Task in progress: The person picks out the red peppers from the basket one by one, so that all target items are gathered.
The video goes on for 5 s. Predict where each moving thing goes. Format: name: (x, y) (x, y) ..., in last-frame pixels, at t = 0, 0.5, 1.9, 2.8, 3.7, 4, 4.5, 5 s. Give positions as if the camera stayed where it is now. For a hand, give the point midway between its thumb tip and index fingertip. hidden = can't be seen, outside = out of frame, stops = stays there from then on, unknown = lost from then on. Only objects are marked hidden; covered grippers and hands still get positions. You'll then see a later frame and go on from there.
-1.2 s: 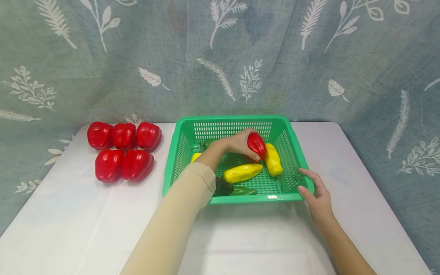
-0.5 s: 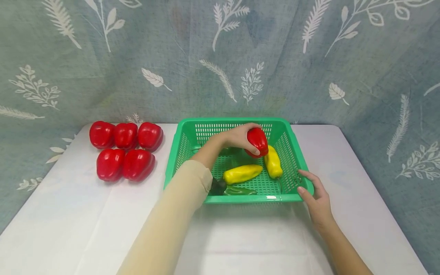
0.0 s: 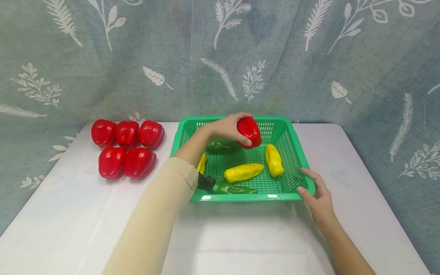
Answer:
red bell pepper: (249, 132) (235, 123) (173, 119) (104, 139) (71, 168) (76, 171) (83, 167) (87, 161)
left hand: (244, 130) (231, 120) (163, 117) (93, 137) (61, 166) (68, 171) (76, 165) (77, 162)

